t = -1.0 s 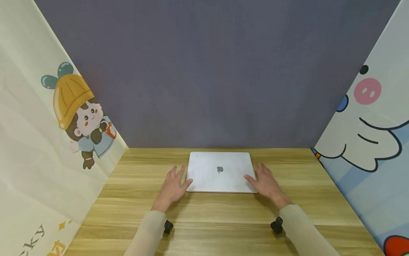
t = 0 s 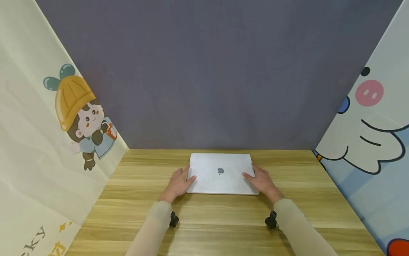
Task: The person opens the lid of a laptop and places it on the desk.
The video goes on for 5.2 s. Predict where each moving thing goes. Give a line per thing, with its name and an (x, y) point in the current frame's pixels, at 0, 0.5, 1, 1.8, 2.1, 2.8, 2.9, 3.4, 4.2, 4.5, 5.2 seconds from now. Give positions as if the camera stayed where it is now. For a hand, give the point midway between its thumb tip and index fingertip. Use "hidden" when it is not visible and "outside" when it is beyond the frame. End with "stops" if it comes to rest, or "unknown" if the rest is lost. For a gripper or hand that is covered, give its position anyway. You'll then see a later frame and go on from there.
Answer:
silver Apple laptop: (221, 174) (221, 173) (221, 173) (221, 174) (222, 173) (222, 175) (222, 175) (222, 176) (223, 181) (222, 185) (222, 197)
left hand: (193, 171) (194, 172) (195, 173) (196, 172) (196, 172) (193, 176) (193, 176) (193, 176) (192, 180) (190, 184) (189, 196)
right hand: (251, 169) (250, 170) (250, 171) (249, 171) (250, 171) (255, 175) (255, 176) (254, 177) (258, 180) (259, 183) (259, 196)

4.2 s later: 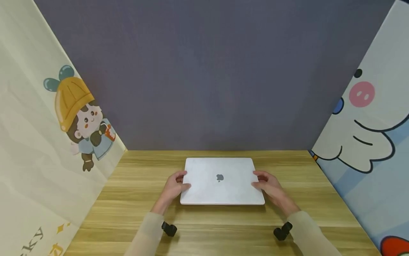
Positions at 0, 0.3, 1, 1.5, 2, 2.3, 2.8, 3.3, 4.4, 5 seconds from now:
silver Apple laptop: (220, 181) (220, 184) (220, 197) (222, 205) stops
left hand: (190, 180) (189, 184) (187, 196) (188, 204) (188, 208) (188, 207) (188, 208) (188, 207) (188, 209) (189, 214)
right hand: (255, 179) (256, 182) (256, 195) (258, 204) (257, 207) (257, 208) (257, 208) (256, 207) (256, 211) (254, 220)

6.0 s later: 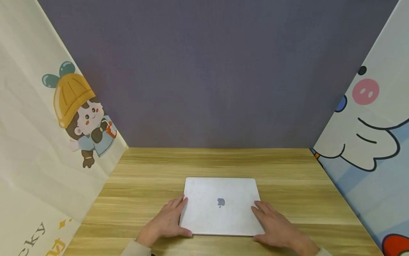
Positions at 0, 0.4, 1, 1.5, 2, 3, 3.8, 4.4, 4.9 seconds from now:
right hand: (254, 225) (253, 224) (254, 225) (256, 224) (256, 225) (260, 218) (254, 200) (252, 187) (250, 177)

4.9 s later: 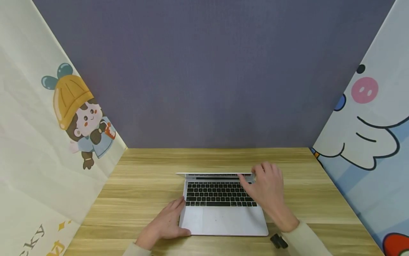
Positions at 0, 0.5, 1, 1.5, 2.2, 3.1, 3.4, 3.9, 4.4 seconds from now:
silver Apple laptop: (222, 202) (221, 198) (221, 195) (221, 193) (221, 190) (221, 188) stops
right hand: (249, 177) (248, 168) (246, 160) (244, 153) (242, 146) (239, 138) stops

